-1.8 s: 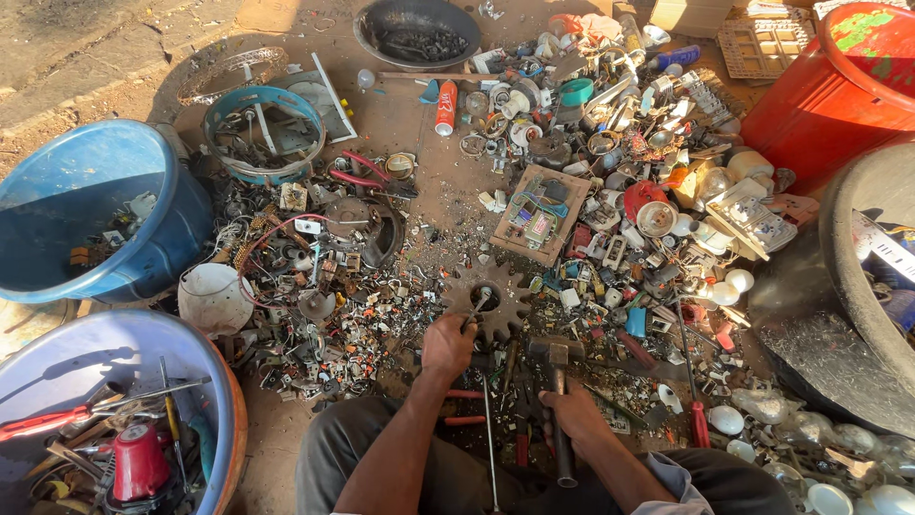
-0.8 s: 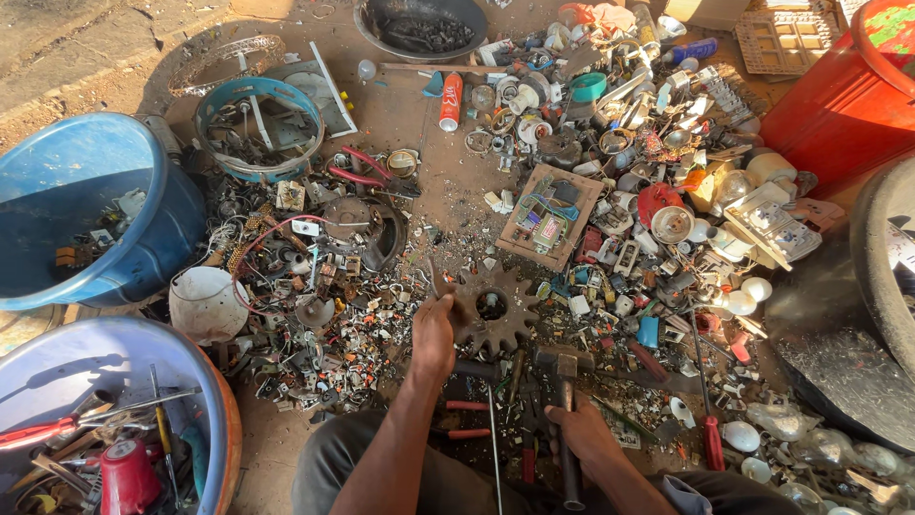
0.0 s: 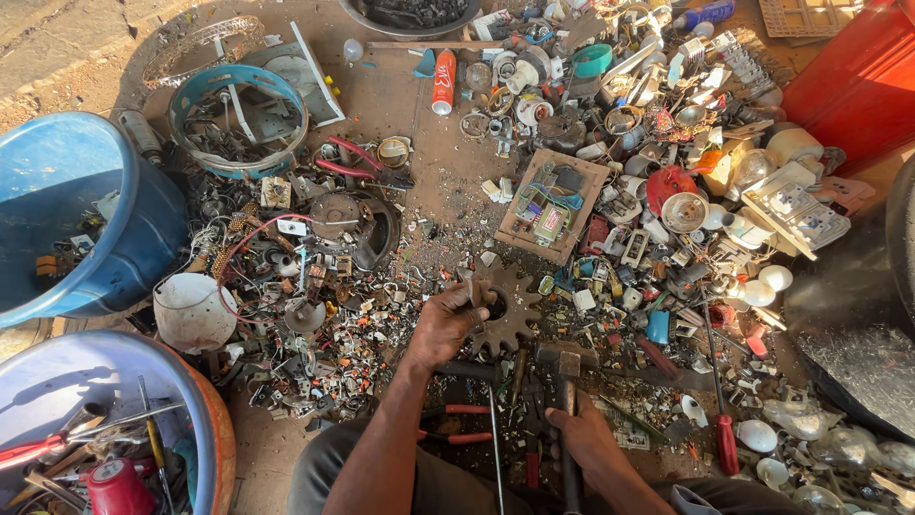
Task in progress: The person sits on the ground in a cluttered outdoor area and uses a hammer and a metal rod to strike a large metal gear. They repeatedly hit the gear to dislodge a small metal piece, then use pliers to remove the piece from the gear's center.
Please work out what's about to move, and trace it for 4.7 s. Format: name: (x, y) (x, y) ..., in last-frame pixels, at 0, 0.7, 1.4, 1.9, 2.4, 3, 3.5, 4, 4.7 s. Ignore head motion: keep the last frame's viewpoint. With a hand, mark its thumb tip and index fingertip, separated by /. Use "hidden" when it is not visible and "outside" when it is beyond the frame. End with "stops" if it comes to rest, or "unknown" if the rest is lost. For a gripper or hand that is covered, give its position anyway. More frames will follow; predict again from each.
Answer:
metal-handled hammer: (568, 398) (569, 397) (588, 369) (556, 335) (561, 344) (556, 353) (581, 364) (582, 386) (569, 395)
flat metal rod (chisel): (475, 293) (477, 301) (493, 306) (486, 314) hidden hidden (449, 297) (435, 332) (493, 328)
left hand: (487, 314)/(492, 292) (488, 324)/(493, 303) (495, 330)/(500, 307) (495, 332)/(496, 315) (493, 338)/(496, 314) (495, 342)/(493, 314) (469, 313)/(479, 308) (453, 347)/(444, 352) (492, 337)/(488, 329)
right hand: (548, 413)/(557, 395) (549, 411)/(558, 398) (575, 394)/(587, 359) (554, 380)/(561, 315) (551, 387)/(567, 329) (551, 396)/(563, 331) (568, 409)/(582, 356) (567, 395)/(568, 389) (552, 426)/(564, 412)

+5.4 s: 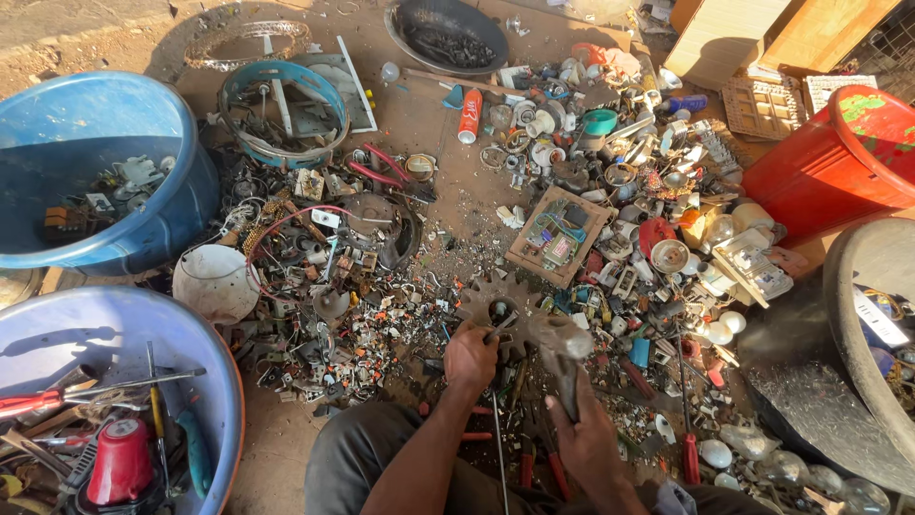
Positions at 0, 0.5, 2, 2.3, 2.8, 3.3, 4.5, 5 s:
metal-handled hammer: (565, 375) (542, 374) (543, 393) (538, 427) stops
flat metal rod (chisel): (502, 325) (502, 321) (485, 328) (472, 331) (438, 293) (425, 306) (502, 291) (506, 297)
small metal piece: hidden hidden hidden (516, 345) (498, 332) (520, 327) hidden hidden
left hand: (494, 339)/(492, 336) (497, 338)/(492, 335) (503, 341)/(506, 346) (490, 347)/(493, 342) (453, 304)/(464, 307) (435, 322)/(451, 325) (506, 307)/(516, 300) (511, 310)/(516, 297)
right hand: (548, 401)/(574, 361) (539, 398)/(559, 361) (541, 392)/(550, 385) (512, 355)/(519, 336) (498, 347)/(506, 321) (524, 332)/(523, 325) (505, 350)/(519, 320) (505, 347)/(514, 323)

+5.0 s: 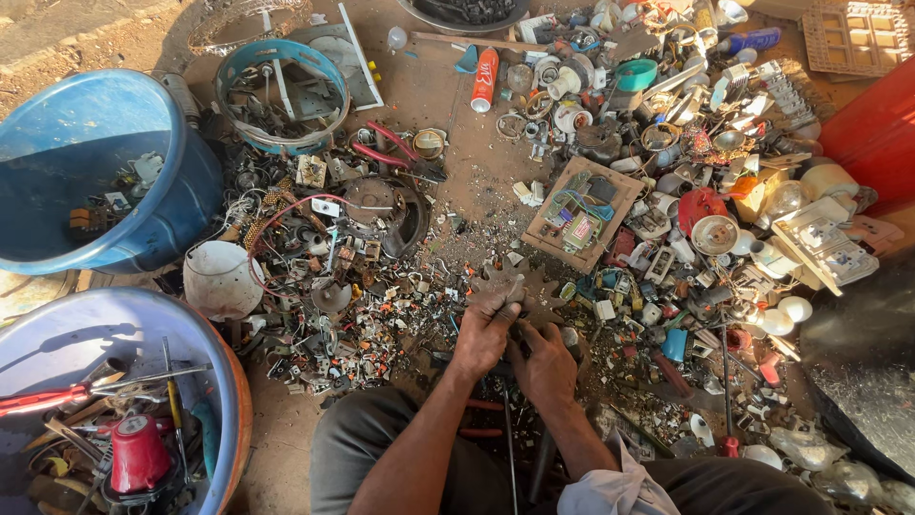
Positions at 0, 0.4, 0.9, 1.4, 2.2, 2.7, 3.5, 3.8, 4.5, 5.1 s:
metal-handled hammer: (548, 436) (548, 436) (558, 397) (588, 392) (579, 329) (582, 363) (573, 341) (547, 352) (650, 382) (626, 349)
flat metal rod (chisel): (510, 292) (511, 304) (511, 306) (516, 309) (505, 314) (508, 318) (502, 308) (498, 326) (506, 307) (427, 297)
left hand: (515, 306)/(523, 291) (511, 316)/(514, 303) (510, 319)/(510, 307) (510, 321)/(506, 308) (501, 326)/(499, 319) (503, 328)/(500, 322) (506, 328)/(502, 321) (505, 329)/(500, 325) (504, 323)/(505, 315) (445, 309)/(446, 309)
right hand: (511, 345)/(521, 319) (509, 345)/(519, 321) (549, 368)/(566, 354) (570, 399)/(572, 406) (570, 366)/(580, 340) (567, 393)/(587, 346) (566, 382)/(571, 354) (551, 374)/(566, 359) (626, 391)/(638, 354) (610, 366)/(612, 361)

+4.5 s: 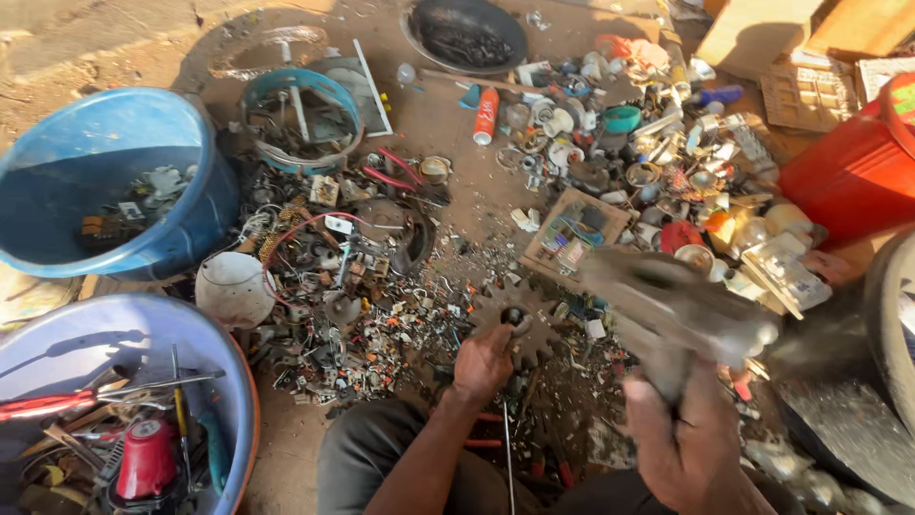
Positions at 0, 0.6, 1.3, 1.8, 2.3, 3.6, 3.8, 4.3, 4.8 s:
metal-handled hammer: (668, 365) (628, 356) (560, 415) (560, 415) (560, 415) (560, 415) (560, 415) (559, 419) (568, 422)
flat metal rod (chisel): (510, 322) (438, 310) (454, 308) (465, 322) (497, 364) hidden hidden (463, 335) hidden
small metal piece: hidden hidden hidden (540, 327) (549, 372) (520, 351) (517, 345) hidden hidden
left hand: (508, 337)/(509, 329) (454, 322)/(455, 323) (466, 320)/(456, 316) (460, 338)/(449, 322) (505, 370)/(498, 365) (516, 348)/(513, 344) (509, 344)/(507, 340) (494, 343)/(494, 334) (465, 378)/(447, 360)
right hand: (641, 380)/(648, 351) (611, 375)/(611, 371) (543, 349)/(535, 337) (539, 326)/(534, 321) (556, 380)/(560, 362) (526, 360)/(531, 347) (526, 362)/(531, 344) (548, 419)/(570, 409) (556, 422)/(572, 402)

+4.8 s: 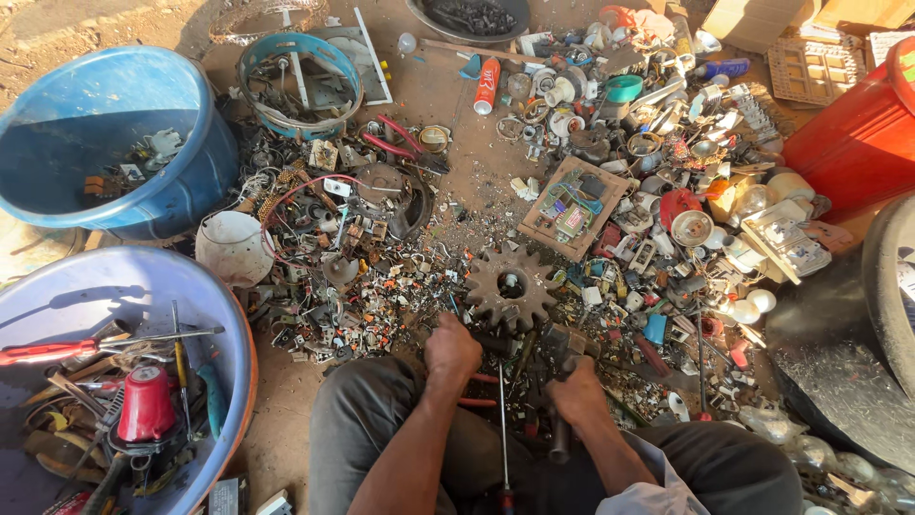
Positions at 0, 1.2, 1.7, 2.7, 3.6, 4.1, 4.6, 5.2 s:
metal-handled hammer: (562, 381) (568, 357) (579, 357) (591, 340) (589, 339) (582, 350) (579, 354) (579, 363)
flat metal rod (chisel): hidden (506, 273) (505, 276) (496, 270) (507, 286) (497, 269) (505, 302) (463, 325)
left hand: (464, 341)/(447, 323) (529, 257)/(523, 279) (530, 264)/(520, 287) (517, 256)/(515, 285) (528, 276)/(524, 302) (515, 265)/(517, 266) (510, 316)/(507, 301) (456, 324)/(436, 311)
right hand: (552, 385)/(569, 367) (547, 374)/(557, 357) (567, 356)/(562, 361) (574, 351)/(574, 359) (570, 348)/(571, 352) (561, 355)/(563, 361) stops

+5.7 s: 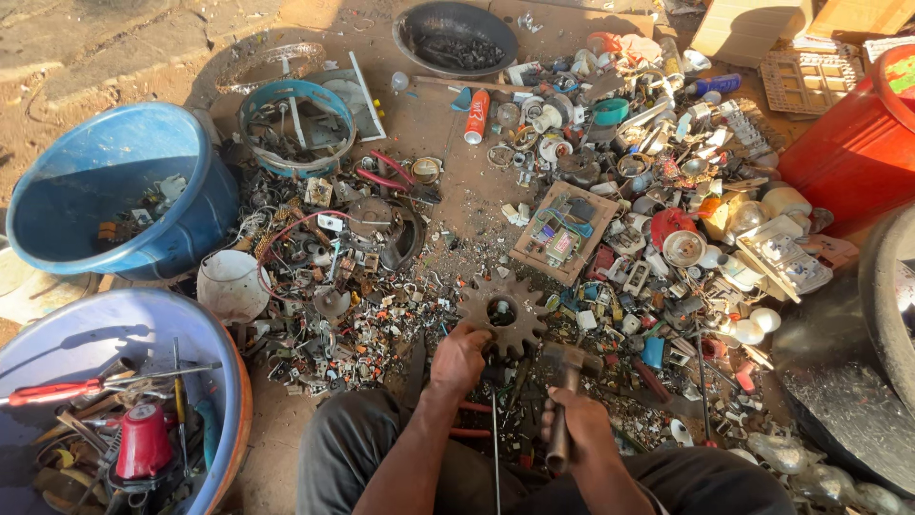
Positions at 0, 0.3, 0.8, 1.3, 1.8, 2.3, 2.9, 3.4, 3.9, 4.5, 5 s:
metal-handled hammer: (566, 393) (555, 353) (511, 342) (504, 348) (512, 351) (511, 344) (574, 384) (557, 425) stops
red-and-black-handled pliers: (467, 419) (467, 419) (467, 419) (467, 419) (467, 419) (467, 419) (468, 421) (459, 368) (512, 388) (444, 327) (496, 357)
small metal piece: hidden hidden hidden hidden (491, 323) (488, 325) hidden hidden hidden hidden (535, 317)
left hand: (476, 341)/(490, 333) (480, 337)/(483, 318) (495, 340)/(482, 326) (480, 336)/(484, 330) (490, 334)/(484, 311) (482, 325)/(485, 318) (474, 392)/(468, 390) (427, 352)/(429, 349) (480, 438)/(468, 399) (458, 375)/(443, 353) (483, 410)/(459, 416)
right hand: (553, 392)/(550, 398) (542, 390)/(563, 356) (526, 385)/(541, 354) (531, 393)/(550, 360) (526, 391)/(545, 367) (523, 387)/(542, 361) (565, 385)/(565, 390) (509, 404)/(527, 362) (528, 412)/(526, 360) (496, 328)/(500, 314) (538, 332)/(536, 319)

